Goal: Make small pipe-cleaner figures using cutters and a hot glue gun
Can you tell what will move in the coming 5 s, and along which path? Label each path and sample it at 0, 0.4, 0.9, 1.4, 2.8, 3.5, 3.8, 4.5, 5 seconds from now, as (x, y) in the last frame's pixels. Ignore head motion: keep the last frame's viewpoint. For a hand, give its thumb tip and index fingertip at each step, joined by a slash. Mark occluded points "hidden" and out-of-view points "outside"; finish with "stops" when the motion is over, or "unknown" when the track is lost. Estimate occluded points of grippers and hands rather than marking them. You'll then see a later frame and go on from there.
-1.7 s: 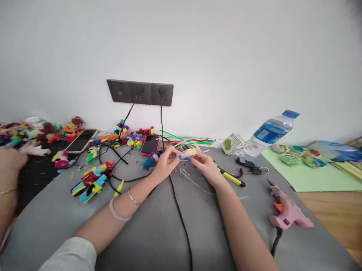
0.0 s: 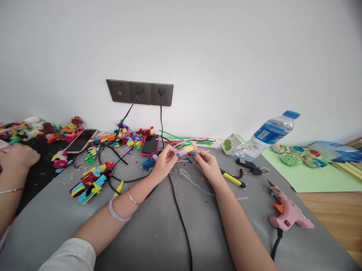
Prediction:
pale pink pipe cleaner: (190, 142) (190, 141) (194, 144) (200, 150) (192, 145) (193, 145) stops
right hand: (193, 153)/(190, 155) (189, 157)/(188, 156) (198, 150)/(199, 153) (223, 146)/(222, 153) (193, 154)/(198, 157) (193, 154)/(194, 155) (190, 158)/(190, 151) (196, 150)/(193, 149) (195, 152)/(193, 148)

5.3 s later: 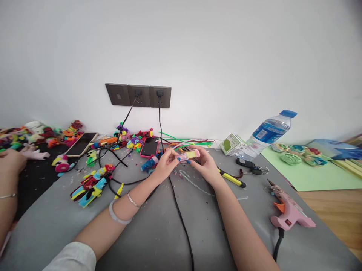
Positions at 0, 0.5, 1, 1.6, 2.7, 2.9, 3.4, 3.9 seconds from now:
purple and yellow pipe-cleaner figure: (188, 156) (188, 157) (186, 156) (186, 153) (181, 148) (184, 151) stops
left hand: (183, 158)/(177, 158) (182, 160)/(178, 161) (179, 154)/(178, 155) (180, 156)/(177, 150) (176, 151)/(173, 152) (179, 153)/(174, 154) stops
right hand: (188, 159)/(188, 147) (187, 160)/(186, 153) (194, 154)/(193, 149) (195, 153)/(195, 147) (193, 154)/(192, 148) (190, 157)/(190, 154) (197, 151)/(196, 154) (187, 161)/(188, 160)

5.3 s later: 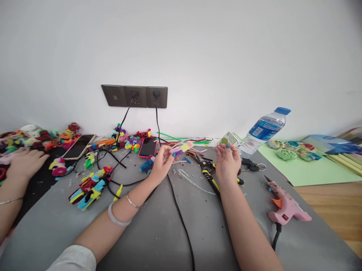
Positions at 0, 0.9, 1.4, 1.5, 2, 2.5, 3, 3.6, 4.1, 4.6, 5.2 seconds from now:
purple and yellow pipe-cleaner figure: (181, 150) (189, 171) (187, 170) stops
pale pink pipe cleaner: (195, 149) (182, 142) (179, 145) (179, 145) (181, 143) (182, 143) (182, 143) (179, 144) (177, 145) (178, 145) (179, 153)
left hand: (176, 154)/(172, 153) (180, 170)/(184, 165) (187, 168)/(188, 158) (187, 168)/(188, 161) (179, 160)/(183, 160) (173, 155)/(176, 152) (181, 165)/(182, 166) (154, 140)/(155, 147) (136, 138)/(139, 137) (171, 155)/(175, 152) (173, 154)/(174, 153)
right hand: (227, 144)/(228, 146) (217, 142)/(198, 140) (195, 159)/(177, 159) (193, 160)/(176, 161) (204, 148)/(186, 146) (202, 149)/(200, 150) (207, 146)/(200, 150) (203, 148)/(198, 149) (186, 157)/(183, 163) (184, 159)/(179, 164) (191, 156)/(181, 157)

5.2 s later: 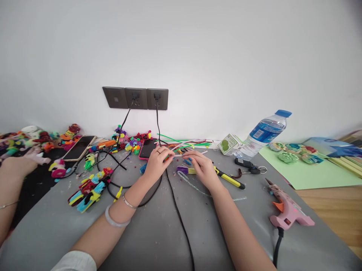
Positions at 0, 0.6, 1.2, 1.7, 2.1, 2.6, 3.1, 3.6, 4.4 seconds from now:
pale pink pipe cleaner: (179, 155) (185, 160) (187, 162) (187, 162) (188, 166) (187, 158) (190, 163) (187, 158) (187, 158)
left hand: (173, 156)/(175, 155) (180, 162)/(180, 166) (183, 166)/(183, 167) (183, 166)/(183, 166) (187, 171)/(186, 174) (181, 158)/(180, 159) (188, 170)/(188, 171) (181, 159)/(180, 160) (181, 159)/(181, 160)
right hand: (191, 158)/(181, 159) (190, 157)/(188, 157) (192, 156)/(190, 157) (192, 156)/(189, 158) (190, 159)/(189, 161) (193, 157)/(193, 159) (193, 159)/(192, 160) (193, 158)/(194, 159) (194, 158)/(196, 159)

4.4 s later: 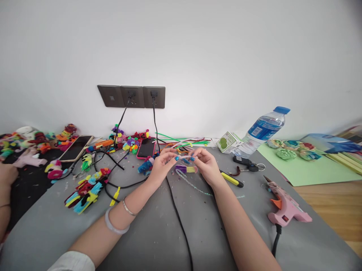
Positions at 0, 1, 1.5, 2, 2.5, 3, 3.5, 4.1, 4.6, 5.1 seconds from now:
left hand: (178, 158)/(179, 159) (180, 158)/(179, 159) (184, 164)/(182, 166) (181, 161)/(181, 161) (180, 158)/(178, 159) (181, 160)/(180, 162) stops
right hand: (192, 157)/(193, 158) (191, 157)/(193, 158) (190, 158)/(190, 159) (190, 158)/(192, 159) (197, 150)/(194, 147) (188, 157)/(187, 158) (188, 157)/(188, 158) (186, 161)/(188, 163) (186, 159)/(187, 160) (185, 161)/(186, 163)

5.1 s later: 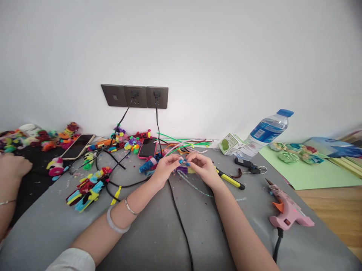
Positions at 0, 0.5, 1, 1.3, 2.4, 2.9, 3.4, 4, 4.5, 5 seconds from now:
left hand: (184, 160)/(183, 161) (188, 169)/(185, 169) (187, 163)/(186, 164) (189, 169)/(187, 171) (189, 169)/(188, 172) (171, 148)/(172, 154) (174, 155)/(171, 162) (188, 162)/(189, 163) stops
right hand: (187, 162)/(188, 164) (187, 164)/(187, 166) (188, 163)/(188, 165) (188, 168)/(189, 166) (186, 171)/(183, 167) (188, 164)/(190, 162) (186, 162)/(188, 160) (186, 165)/(185, 162) stops

